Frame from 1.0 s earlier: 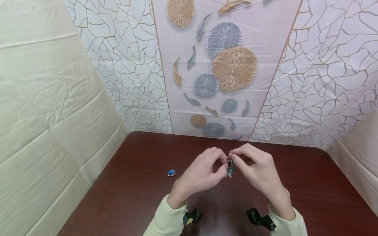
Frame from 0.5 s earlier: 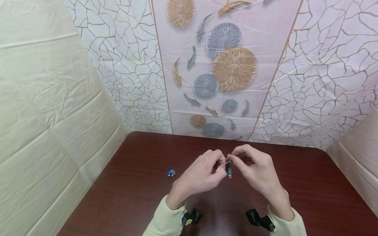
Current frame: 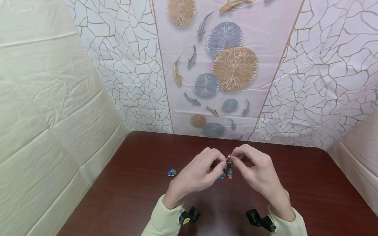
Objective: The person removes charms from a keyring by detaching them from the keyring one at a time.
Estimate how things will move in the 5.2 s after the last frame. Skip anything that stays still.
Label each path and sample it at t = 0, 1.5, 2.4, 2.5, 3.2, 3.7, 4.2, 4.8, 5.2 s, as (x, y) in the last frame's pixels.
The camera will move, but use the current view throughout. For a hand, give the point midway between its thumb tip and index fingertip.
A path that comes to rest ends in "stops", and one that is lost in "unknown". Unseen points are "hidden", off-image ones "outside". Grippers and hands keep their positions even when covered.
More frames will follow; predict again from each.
metal keyring with key and charms: (229, 165) (224, 171) (223, 170) (225, 168) (223, 166) stops
bright blue charm: (222, 176) (218, 174) (219, 173) (220, 173) (218, 166) (219, 168) (219, 166) stops
gray figure charm: (230, 174) (225, 180) (223, 179) (223, 178) (224, 176) hidden hidden (224, 177) (218, 173)
left hand: (228, 165) (224, 163) (227, 161) (227, 162) (224, 157) (224, 158) (225, 157) (226, 158) (223, 157)
right hand: (235, 158) (229, 164) (228, 165) stops

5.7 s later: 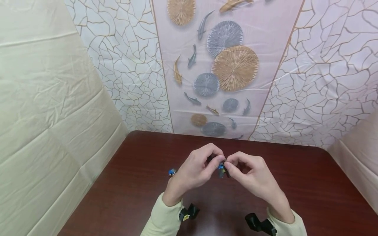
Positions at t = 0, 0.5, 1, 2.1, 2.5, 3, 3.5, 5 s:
bright blue charm: (221, 167) (220, 166) (219, 164) (218, 165) (219, 166) (215, 163) (203, 165) (187, 175)
left hand: (226, 159) (225, 157) (225, 156) (224, 156) (225, 158) (220, 154) (209, 156) (194, 169)

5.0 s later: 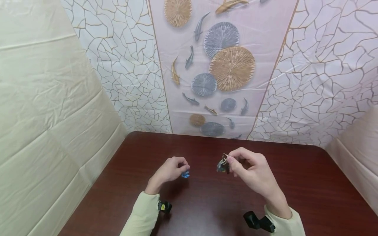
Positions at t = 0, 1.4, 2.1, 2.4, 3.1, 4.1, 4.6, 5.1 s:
bright blue charm: (185, 174) (180, 183) (180, 183) (180, 183) hidden hidden hidden hidden
left hand: (192, 168) (188, 174) (195, 163) (200, 159) (212, 158) (222, 158) stops
right hand: (232, 161) (230, 161) (230, 160) (230, 160) (230, 160) (226, 162) stops

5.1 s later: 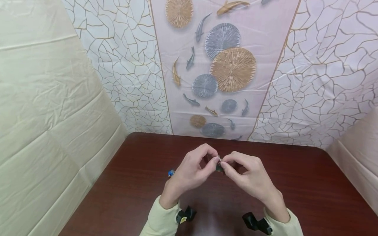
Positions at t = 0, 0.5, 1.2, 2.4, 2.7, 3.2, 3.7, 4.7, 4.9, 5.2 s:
metal keyring with key and charms: (220, 165) (220, 167) (223, 172) (224, 175) (224, 175) (225, 175) (224, 174) (221, 172) stops
left hand: (221, 159) (223, 162) (224, 165) (224, 171) (224, 171) (225, 171) (223, 170) (221, 166) (221, 164) (223, 163)

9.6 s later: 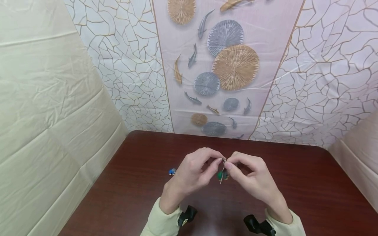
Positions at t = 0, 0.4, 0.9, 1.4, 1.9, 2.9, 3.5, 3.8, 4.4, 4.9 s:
gray figure charm: hidden hidden hidden hidden hidden (195, 168) (194, 177) (194, 183) (191, 190) (191, 191)
left hand: (225, 160) (226, 161) (224, 160) (226, 162) (225, 160) (203, 159) (202, 169) (201, 175) (199, 182) (198, 183)
right hand: (229, 167) (231, 166) (231, 166) (231, 166) (231, 166) (235, 164) (237, 163) (236, 163) (234, 163) (232, 163)

